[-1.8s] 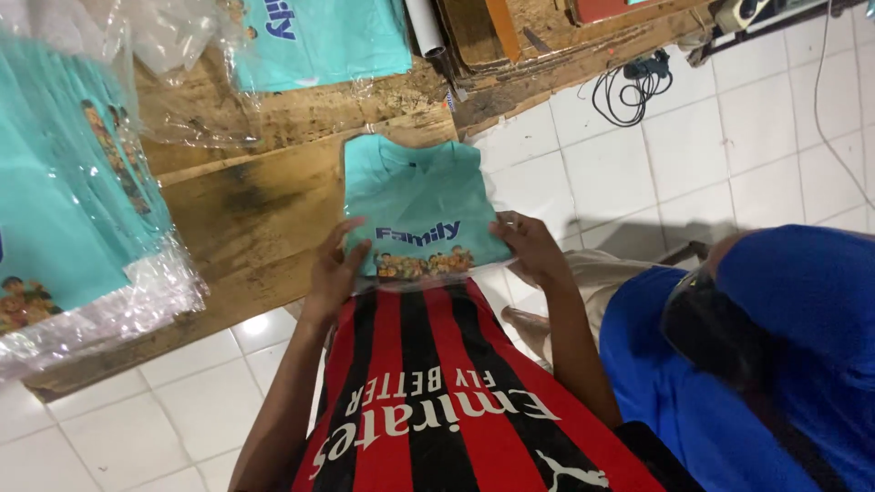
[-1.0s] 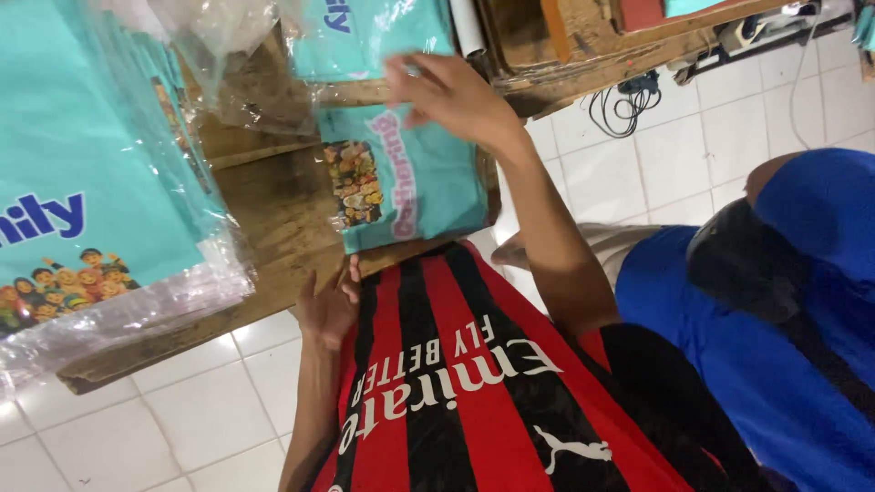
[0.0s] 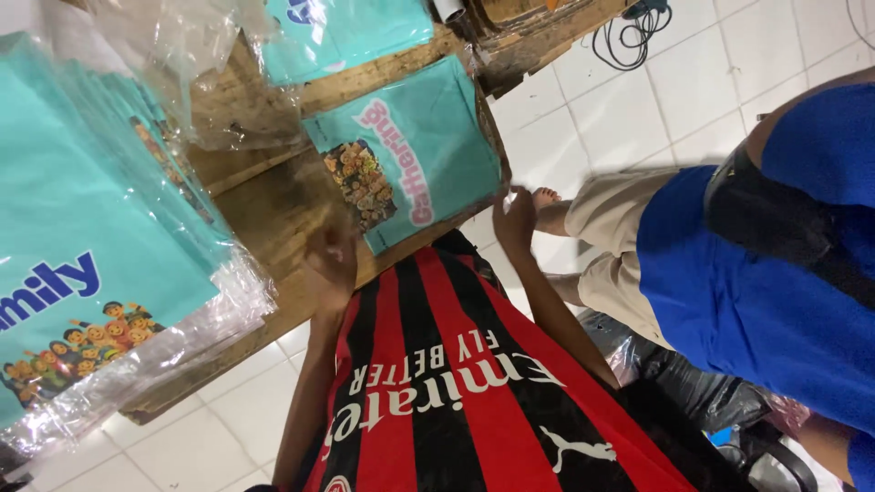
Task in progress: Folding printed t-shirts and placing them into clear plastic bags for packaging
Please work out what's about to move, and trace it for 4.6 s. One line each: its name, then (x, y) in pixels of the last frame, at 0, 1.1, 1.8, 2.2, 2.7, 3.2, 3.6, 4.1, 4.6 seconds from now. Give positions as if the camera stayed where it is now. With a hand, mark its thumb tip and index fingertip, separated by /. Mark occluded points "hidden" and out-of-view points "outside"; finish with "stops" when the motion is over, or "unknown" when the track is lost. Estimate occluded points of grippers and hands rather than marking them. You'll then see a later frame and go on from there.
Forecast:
turquoise t-shirt packed in clear bag: (405, 157) (427, 165) (456, 189) (486, 145) outside (37, 230) (47, 222) (26, 230) (26, 230)
left hand: (348, 227)/(345, 240) (365, 199)/(347, 200) (387, 213)/(403, 206) (400, 240)/(400, 218) (155, 318)/(173, 293) (218, 370)/(271, 341) outside (157, 342)/(153, 319) (260, 46)/(274, 41)
right hand: (500, 191)/(512, 186) (466, 207)/(486, 198) (535, 203)/(538, 174) (570, 77)/(557, 60) outside outside (18, 306)/outside (374, 210)/(373, 198) (447, 171)/(443, 170)

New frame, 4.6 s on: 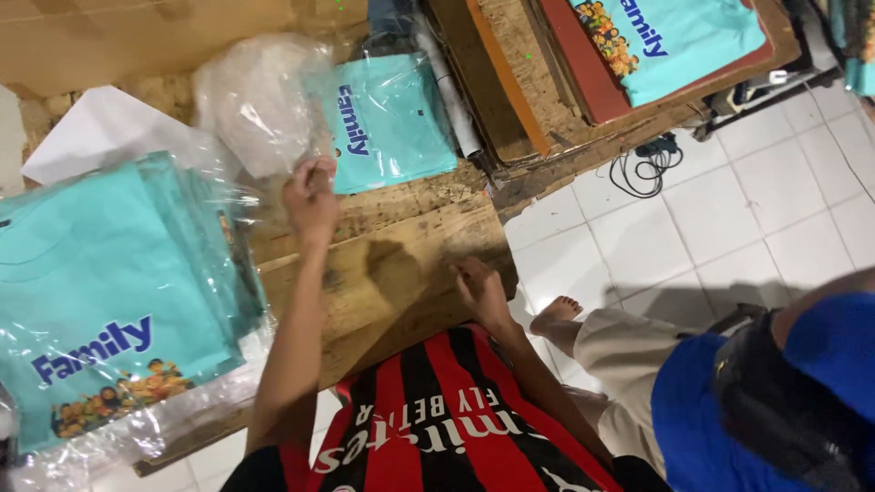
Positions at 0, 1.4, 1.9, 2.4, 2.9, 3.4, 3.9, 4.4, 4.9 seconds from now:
folded turquoise Family t-shirt: (670, 30) (670, 30) (670, 30) (670, 30) (692, 31) (573, 82) (553, 91) (555, 130) (398, 274)
crumpled translucent plastic bag: (262, 107) (214, 115) (235, 131) stops
left hand: (322, 169)/(332, 165) (192, 81)/(114, 38) (323, 233)/(319, 214) (398, 284)/(394, 281) (410, 290)/(408, 283) (504, 132)/(480, 136) (485, 89)/(460, 81) (509, 142)/(489, 151) (364, 302)/(349, 291)
right hand: (452, 269)/(448, 267) (390, 175)/(398, 150) (412, 164)/(410, 157) (569, 116)/(574, 89) (631, 67)/(632, 61) (531, 168)/(525, 157) (559, 156)/(561, 170) (586, 157)/(588, 158) (440, 286)/(447, 275)

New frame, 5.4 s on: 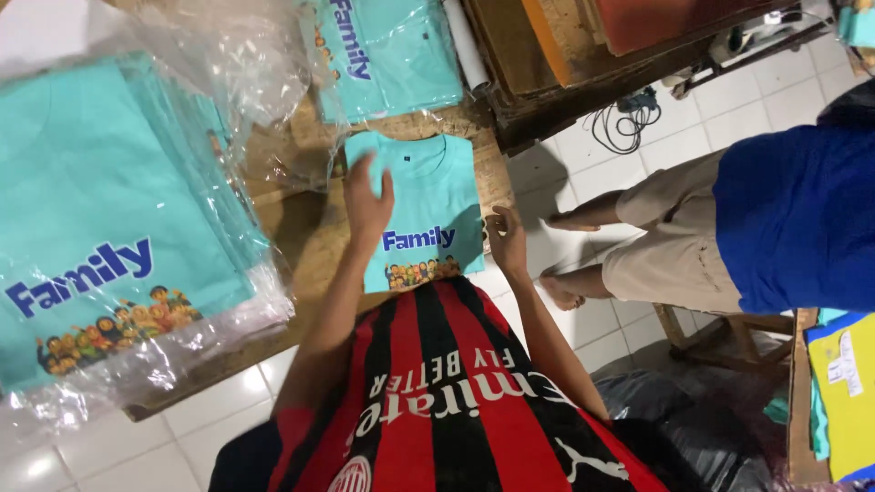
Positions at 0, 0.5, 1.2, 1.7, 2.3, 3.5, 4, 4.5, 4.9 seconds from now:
flat clear plastic bag: hidden (388, 48) (409, 40) (460, 180) (449, 167) outside (466, 46) (417, 54) (409, 65)
left hand: (386, 170)/(375, 151) (385, 69)/(379, 72) (398, 55)/(399, 39) (371, 145)/(377, 134) (387, 172)/(382, 176) (260, 52)/(264, 118) unknown
right hand: (491, 221)/(494, 208) (531, 212)/(525, 208) (478, 106)/(474, 88) (510, 126)/(502, 143) (613, 109)/(640, 81) outside (504, 85)/(500, 81) (478, 133)/(477, 122) (461, 194)/(481, 172)

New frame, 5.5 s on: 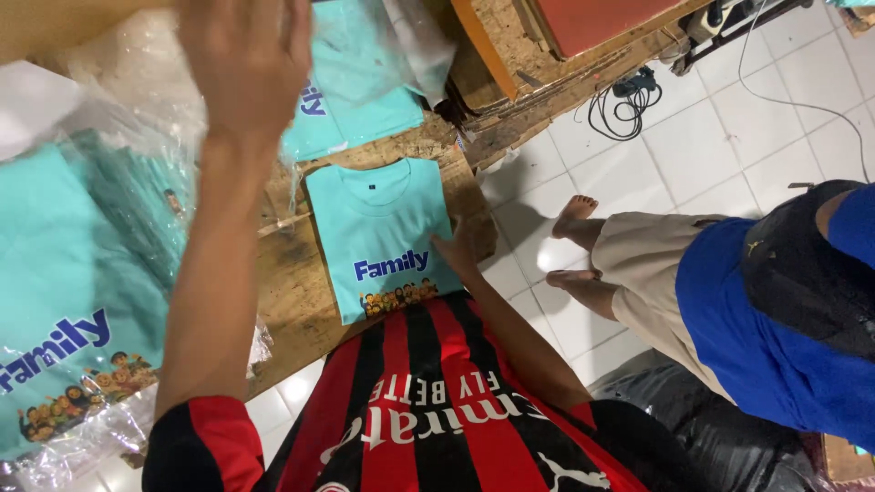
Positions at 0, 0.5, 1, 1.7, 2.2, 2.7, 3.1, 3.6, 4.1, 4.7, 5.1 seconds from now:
folded turquoise Family t-shirt: (383, 239) (390, 241) (382, 237) (388, 252) (385, 240) (433, 245) (494, 209) (449, 192) (439, 197) (437, 179) (411, 156)
flat clear plastic bag: (362, 61) (343, 87) (347, 135) (347, 135) (347, 135) (341, 104) (354, 96) (351, 92) (346, 92) (375, 102) (387, 110)
left hand: outside (357, 132)/(357, 124) (346, 268)/(311, 257) (365, 268)/(353, 272) (395, 293)/(384, 280) (338, 160)/(346, 142) (372, 120)/(371, 117) (386, 141)/(387, 159) (392, 134)/(400, 115) (426, 154)/(435, 149) (448, 182)/(450, 156)
right hand: (426, 234)/(450, 216) (421, 244)/(436, 230) (399, 251)/(422, 242) (410, 264)/(416, 260) (352, 264)/(388, 258) (438, 263)/(443, 238) (498, 238)/(494, 233) (468, 222)/(459, 199) (465, 230)/(450, 196) (446, 200)/(433, 158) (429, 195)/(428, 181)

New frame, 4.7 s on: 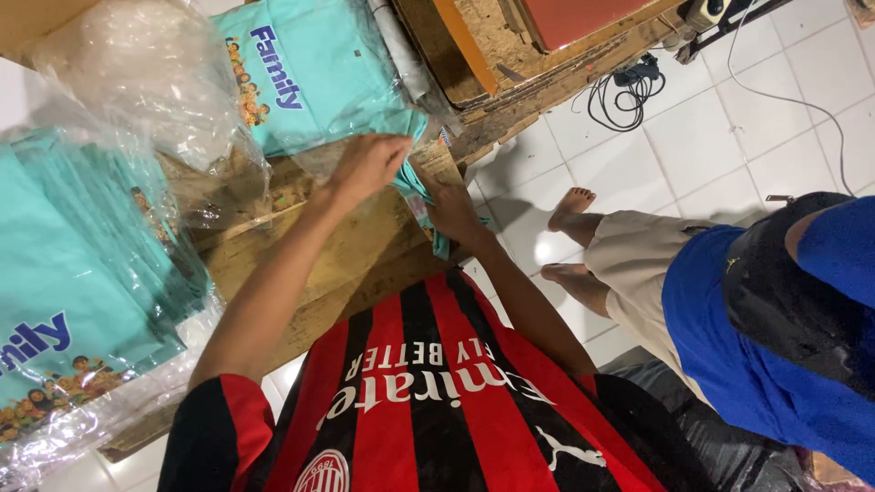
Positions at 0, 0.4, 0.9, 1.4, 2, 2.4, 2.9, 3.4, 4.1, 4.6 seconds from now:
folded turquoise Family t-shirt: (417, 180) (393, 154) (386, 169) (388, 185) (397, 170) (379, 168) (384, 170) (379, 178) (386, 175) (406, 179)
flat clear plastic bag: (349, 102) (357, 113) (367, 116) (374, 152) (379, 164) (396, 172) (400, 181) (396, 185) (402, 189) (410, 194)
left hand: (403, 156)/(414, 151) (424, 187)/(426, 160) (355, 157)/(358, 169) (397, 178)/(378, 197) (401, 215)/(382, 210) (405, 233)/(403, 230) (383, 215)/(361, 223) (355, 197)/(353, 205) (376, 210)/(368, 204) (381, 214)/(378, 206)
right hand: (427, 201)/(413, 159) (412, 194)/(412, 180) (408, 196)/(394, 154) (383, 212)/(395, 204) (410, 175)/(421, 157) (399, 183)/(411, 163) (382, 201)/(396, 152) (394, 198)/(396, 215) (403, 222)/(405, 220) (420, 239)/(420, 202)

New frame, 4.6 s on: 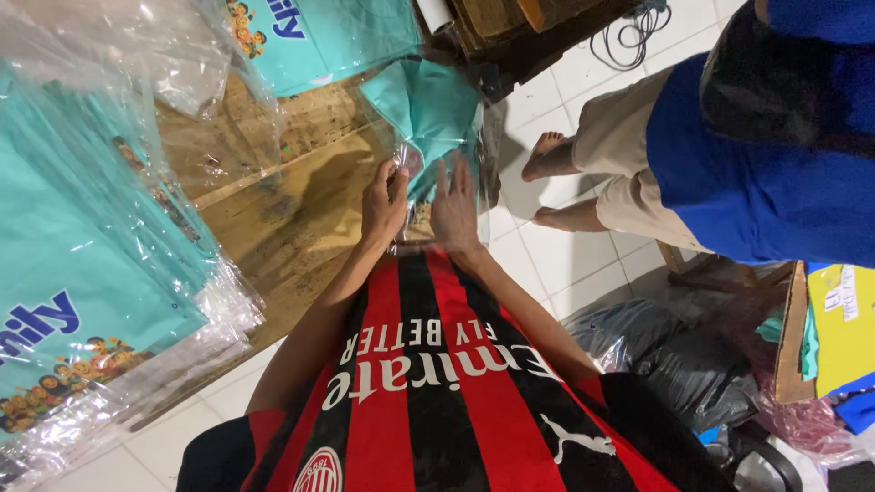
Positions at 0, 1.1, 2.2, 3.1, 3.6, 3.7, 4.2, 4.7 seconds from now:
folded turquoise Family t-shirt: (427, 130) (429, 141) (427, 139) (437, 146) (400, 156) (399, 159) (401, 168) (402, 166)
flat clear plastic bag: (435, 148) (427, 147) (429, 143) (437, 155) (404, 164) (403, 168) (405, 177) (404, 175)
left hand: (406, 172)/(399, 162) (426, 207)/(427, 194) (480, 229)/(477, 224) (377, 190)/(384, 185) (360, 203)/(358, 198) (359, 203)/(353, 199) (374, 210)/(348, 208) (361, 224)/(340, 214)
right hand: (440, 196)/(444, 156) (376, 135)/(375, 104) (371, 116)/(363, 85) (415, 174)/(421, 137) (387, 188)/(393, 149) (389, 205)/(391, 164) (481, 177)/(489, 175) (468, 197)/(473, 184)

